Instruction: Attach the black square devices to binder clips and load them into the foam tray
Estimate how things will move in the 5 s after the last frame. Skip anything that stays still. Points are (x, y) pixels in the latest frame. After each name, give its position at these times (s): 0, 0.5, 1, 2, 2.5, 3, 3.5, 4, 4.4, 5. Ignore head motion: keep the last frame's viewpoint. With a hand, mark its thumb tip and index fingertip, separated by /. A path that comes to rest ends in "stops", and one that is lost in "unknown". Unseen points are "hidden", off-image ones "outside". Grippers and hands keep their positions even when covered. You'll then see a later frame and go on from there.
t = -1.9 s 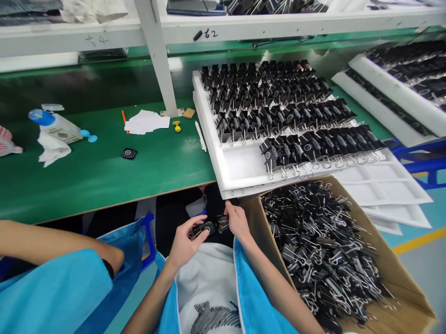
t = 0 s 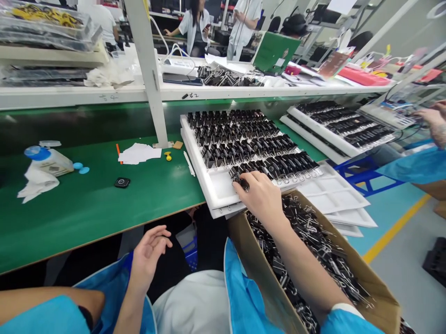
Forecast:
black square device: (122, 183) (122, 183) (133, 179) (180, 226) (197, 231) (195, 233) (198, 241) (198, 244) (196, 244) (188, 237)
black binder clip: hidden hidden hidden (305, 206) (245, 227) (215, 237) (208, 243) (208, 243) (206, 250) (188, 251)
left hand: (165, 237)/(165, 226) (123, 187)/(111, 187) (138, 184)/(125, 179) (184, 228)/(175, 219) (199, 233)/(195, 231) (196, 233)/(196, 230) (200, 239)/(200, 236) (202, 242)/(199, 239) (200, 243)/(198, 238) (189, 234)/(192, 232)
right hand: (238, 181)/(239, 179) (293, 198)/(293, 198) (279, 204)/(278, 203) (310, 200)/(309, 203) (250, 228)/(246, 238) (222, 232)/(220, 244) (217, 239)/(207, 242) (215, 240)/(207, 242) (248, 219)/(245, 224) (278, 205)/(280, 208)

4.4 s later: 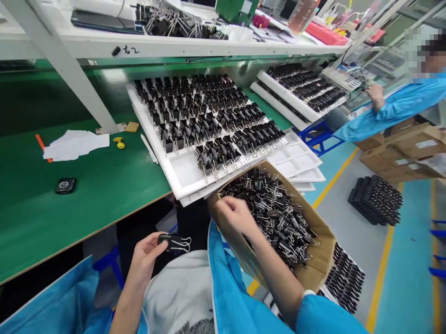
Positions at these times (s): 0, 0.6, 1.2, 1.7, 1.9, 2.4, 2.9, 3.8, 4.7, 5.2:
black square device: (165, 241) (154, 237) (156, 237) (150, 246) (156, 252) (156, 258) (190, 188) hidden hidden hidden
black square device: (66, 186) (66, 186) (66, 186) (66, 186) (66, 186) (66, 186) (66, 186) (70, 195) (140, 236) (153, 232)
black binder clip: (176, 244) (155, 252) (145, 253) (137, 255) (144, 257) (144, 263) (181, 180) hidden hidden hidden
black binder clip: hidden hidden (187, 236) (172, 239) (169, 247) (168, 253) (201, 196) hidden hidden hidden
left hand: (168, 240)/(167, 233) (153, 234)/(160, 229) (157, 237)/(159, 229) (152, 248)/(155, 236) (159, 253)/(162, 239) (161, 259)/(167, 246) (70, 207)/(57, 202) (84, 194)/(64, 186) (141, 238)/(140, 228) (152, 233)/(151, 232)
right hand: (218, 202)/(216, 207) (248, 180)/(250, 183) (192, 238)/(197, 240) (178, 231)/(173, 236) (175, 239)/(169, 239) (171, 250)/(164, 239) (193, 198)/(196, 188) (257, 172)/(251, 179) (255, 187)/(262, 188) (229, 229)/(217, 229)

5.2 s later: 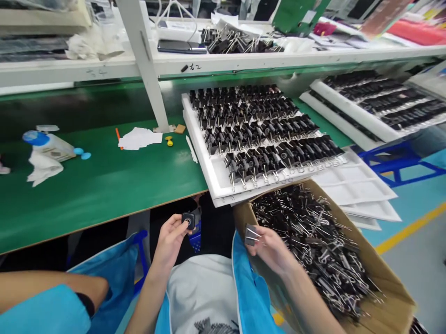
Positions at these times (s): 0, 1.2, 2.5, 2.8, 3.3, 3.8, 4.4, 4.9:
black square device: (188, 221) (188, 224) (204, 229) (195, 226) (187, 223) (188, 223) (188, 232) (189, 237)
black binder clip: (251, 235) (197, 227) (210, 232) (203, 235) (190, 236) (186, 238) (179, 236) (179, 239)
black binder clip: hidden hidden hidden hidden hidden (281, 204) (202, 228) (206, 234)
left hand: (189, 221)/(187, 220) (191, 223)/(187, 220) (205, 229)/(199, 226) (196, 226)/(190, 219) (191, 223)/(187, 220) (192, 223)/(192, 220) (192, 232)/(191, 225) (193, 237)/(194, 230)
right hand: (264, 239)/(249, 236) (207, 228)/(199, 224) (213, 211)/(211, 229) (219, 227)/(221, 237) (283, 197)/(294, 203) (285, 205)/(283, 204) (212, 225)/(204, 221) (214, 233)/(209, 240)

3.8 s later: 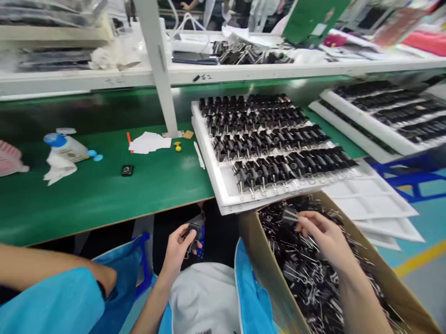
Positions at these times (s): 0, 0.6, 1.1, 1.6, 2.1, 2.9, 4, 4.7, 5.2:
black square device: (193, 230) (194, 239) (195, 245) (197, 254) (197, 257) (203, 246) (198, 244) (239, 187) (242, 183)
black square device: (127, 170) (127, 170) (127, 170) (127, 170) (127, 170) (127, 170) (127, 170) (130, 170) (141, 171)
black binder clip: (191, 245) (184, 243) (184, 246) (186, 253) (187, 257) (193, 247) (188, 245) (232, 178) hidden
black binder clip: (290, 215) (207, 236) (212, 243) (208, 255) (207, 262) hidden (208, 252) (244, 195) hidden
left hand: (197, 230)/(197, 227) (197, 240)/(197, 233) (199, 245)/(200, 238) (200, 256)/(204, 247) (201, 263)/(207, 251) (207, 246)/(214, 237) (205, 252)/(210, 241) (129, 170)/(124, 171) (147, 171)/(137, 166)
right hand: (294, 216)/(291, 216) (218, 233)/(209, 229) (220, 242)/(215, 249) (214, 255)/(212, 257) (207, 266)/(201, 253) (206, 223)/(207, 230) (200, 239)/(205, 251) (237, 188)/(244, 196) (239, 180)/(243, 177)

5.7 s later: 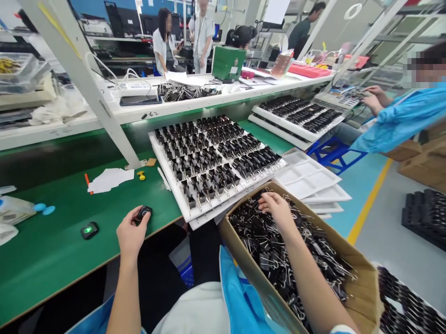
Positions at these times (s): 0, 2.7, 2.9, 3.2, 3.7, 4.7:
black square device: (143, 214) (229, 146) (227, 146) (223, 149) (205, 177) (133, 216)
white foam tray of clipped devices: (213, 161) (261, 122) (265, 120) (268, 128) stops
left hand: (148, 212)/(142, 206) (229, 144)/(225, 143) (228, 145)/(223, 144) (227, 149)/(222, 147) (208, 179)/(208, 174) (139, 214)/(138, 209)

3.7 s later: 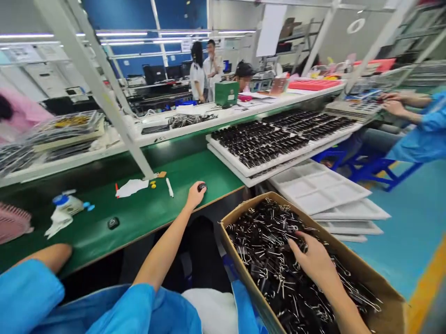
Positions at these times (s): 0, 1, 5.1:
black square device: (201, 186) (144, 214) hidden
left hand: (204, 188)/(205, 184) (147, 213)/(147, 210) unknown
right hand: (292, 239)/(294, 234) (243, 228)/(252, 225) unknown

